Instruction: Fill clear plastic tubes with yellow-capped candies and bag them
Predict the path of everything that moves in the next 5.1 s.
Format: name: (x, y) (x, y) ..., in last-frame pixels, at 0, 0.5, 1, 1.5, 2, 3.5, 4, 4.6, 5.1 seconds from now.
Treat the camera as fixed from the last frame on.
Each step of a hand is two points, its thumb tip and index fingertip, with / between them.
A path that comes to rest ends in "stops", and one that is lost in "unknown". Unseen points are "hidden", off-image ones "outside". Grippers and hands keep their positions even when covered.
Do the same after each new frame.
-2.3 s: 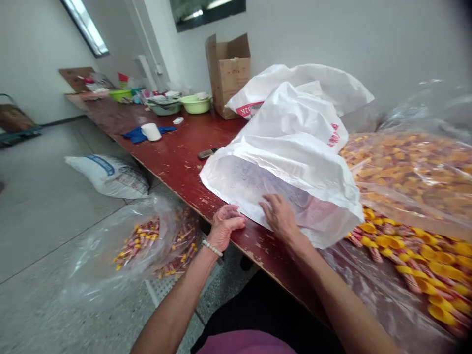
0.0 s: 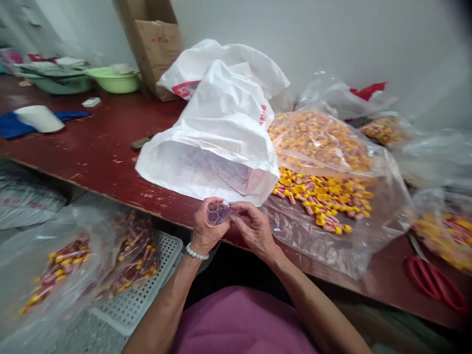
bunch of clear plastic tubes: (217, 211) (238, 215) (257, 228) (256, 225) hidden (264, 219) (274, 229) (274, 231) (276, 224)
yellow-capped candy: hidden (329, 221) (289, 232) (273, 226) hidden (275, 219) hidden hidden hidden
left hand: (231, 219)/(221, 202) (257, 225)/(245, 208) (268, 240)/(266, 223) (272, 238)/(262, 219) unknown
right hand: (231, 217)/(229, 209) (337, 224)/(331, 224) (299, 235)/(292, 230) (270, 242)/(279, 218) (303, 223)/(310, 207) (309, 217)/(308, 208) (293, 220)/(290, 216) (272, 246)/(275, 220) (275, 239)/(281, 210)

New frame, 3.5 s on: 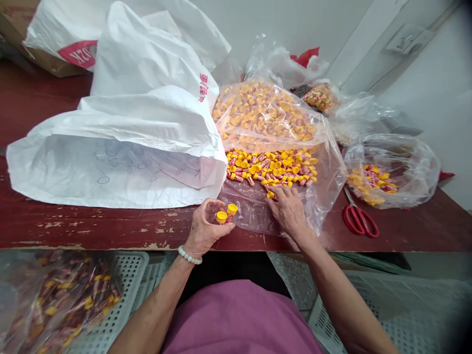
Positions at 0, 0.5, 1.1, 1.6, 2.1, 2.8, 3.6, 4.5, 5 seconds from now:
bunch of clear plastic tubes: (220, 215) (231, 224) (231, 226) (233, 218) (236, 218) (232, 213) (236, 216) (229, 212) (159, 242)
left hand: (235, 224)/(224, 208) (243, 234)/(237, 216) (245, 238)/(236, 219) (248, 229)/(237, 212) (243, 225)/(236, 209) (241, 221)/(236, 208) (241, 222)/(237, 208) (239, 223)/(232, 212) (182, 256)/(177, 241)
right hand: (267, 199)/(265, 189) (246, 212)/(243, 207) (231, 243)/(230, 215) (234, 233)/(235, 202) (277, 192)/(279, 187) (222, 245)/(228, 218) (261, 188)/(258, 176) (223, 241)/(226, 204) (165, 279)/(145, 240)

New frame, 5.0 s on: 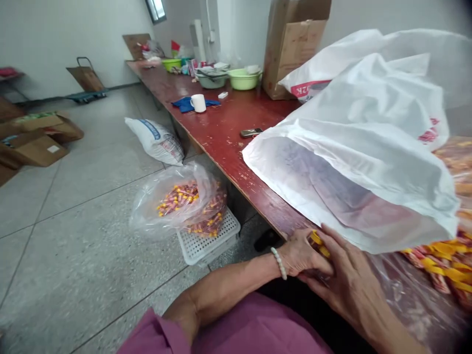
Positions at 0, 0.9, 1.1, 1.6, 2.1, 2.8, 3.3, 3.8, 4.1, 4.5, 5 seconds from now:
bunch of clear plastic tubes: hidden hidden hidden hidden hidden (312, 203) (298, 205) (293, 197) (307, 198) (292, 192) (289, 193)
left hand: (339, 275)/(337, 257) (199, 177)/(192, 173) (231, 170)/(230, 164) (308, 179)/(313, 185) (307, 195)/(315, 188) (319, 205)/(314, 201) (310, 209)/(318, 196) (308, 197)/(302, 193) (322, 206)/(318, 194) (309, 196)/(299, 191) (308, 200)/(297, 192)
right hand: (306, 273)/(323, 234) (322, 239)/(314, 222) (351, 208)/(341, 194) (337, 190)/(340, 187) (337, 198)/(337, 188) (321, 210)/(319, 200) (320, 193)/(318, 190) (329, 196)/(327, 188) (319, 206)/(317, 199) (334, 190)/(331, 183) (327, 209)/(319, 199)

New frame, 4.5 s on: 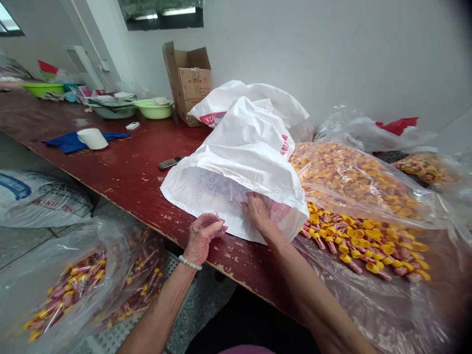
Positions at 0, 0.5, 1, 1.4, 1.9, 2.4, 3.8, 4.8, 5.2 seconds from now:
bunch of clear plastic tubes: (209, 223) (206, 226) (225, 235) (219, 233) (206, 226) (201, 232) (245, 250) (251, 251) (264, 261)
yellow-capped candy: hidden hidden hidden hidden hidden hidden (318, 229) (266, 252) (281, 264)
left hand: (223, 223)/(216, 218) (223, 227)/(216, 220) (237, 245)/(233, 226) (236, 239)/(228, 222) (224, 231)/(212, 217) (220, 238)/(208, 222) (267, 265)/(255, 242) (272, 266)/(258, 246) (284, 279)/(272, 256)
right hand: (246, 204)/(244, 197) (241, 227)/(235, 219) (234, 238)/(236, 224) (236, 217)/(237, 212) (240, 216)/(240, 208) (237, 232)/(236, 222) (317, 237)/(315, 228) (316, 245)/(322, 236) (322, 242)/(320, 236)

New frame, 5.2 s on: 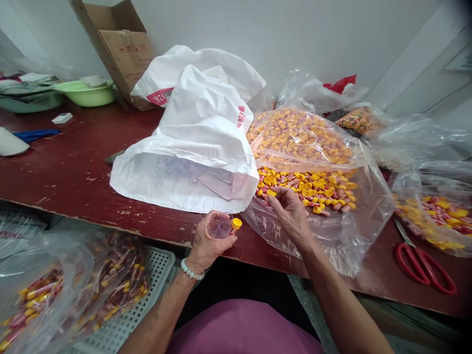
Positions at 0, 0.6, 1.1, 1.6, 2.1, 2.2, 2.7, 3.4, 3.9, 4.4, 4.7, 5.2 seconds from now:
bunch of clear plastic tubes: (221, 227) (232, 233) (231, 226) (236, 227) (224, 223) (224, 223) (226, 223) (234, 230) (231, 226) (231, 225) (240, 229) (234, 227)
yellow-capped candy: (236, 225) (247, 233) (245, 226) hidden hidden hidden hidden hidden hidden hidden hidden hidden
left hand: (238, 237)/(228, 221) (248, 246)/(239, 227) (245, 239)/(236, 221) (250, 241)/(242, 226) (237, 231)/(229, 219) (235, 232)/(227, 219) (235, 233)/(227, 219) (242, 240)/(241, 225) (240, 237)/(234, 224) (238, 237)/(232, 225) (244, 237)/(242, 227) (245, 241)/(241, 224)
right hand: (269, 199)/(269, 194) (235, 245)/(237, 224) (286, 203)/(285, 203) (239, 240)/(241, 230) (263, 198)/(262, 196) (262, 197)/(261, 193) (257, 192)/(255, 189) (238, 221)/(240, 215) (253, 212)/(246, 206) (274, 201)/(270, 196) (248, 233)/(238, 222) (247, 236)/(231, 224)

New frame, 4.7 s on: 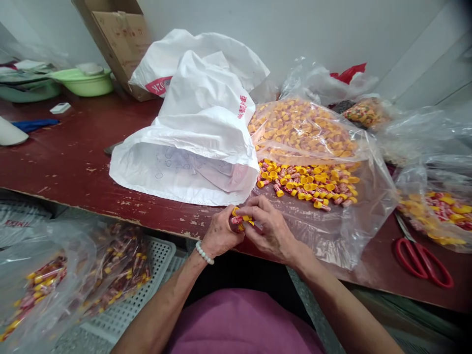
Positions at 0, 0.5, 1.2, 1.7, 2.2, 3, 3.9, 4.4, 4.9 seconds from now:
bunch of clear plastic tubes: (238, 219) (232, 217) (170, 240) hidden hidden hidden hidden hidden hidden
bunch of clear plastic tubes: hidden hidden hidden hidden hidden hidden (166, 196) (180, 205) (146, 219)
left hand: (242, 228)/(241, 218) (243, 231)/(239, 215) (177, 251)/(175, 241) (33, 275)/(36, 278) (59, 232)/(50, 228) (188, 177)/(187, 167) (177, 197)/(174, 193) (181, 201)/(186, 201) (156, 211)/(159, 199)
right hand: (246, 223)/(236, 212) (245, 227)/(229, 215) (176, 277)/(167, 229) (193, 256)/(184, 244) (201, 214)/(193, 208) unknown

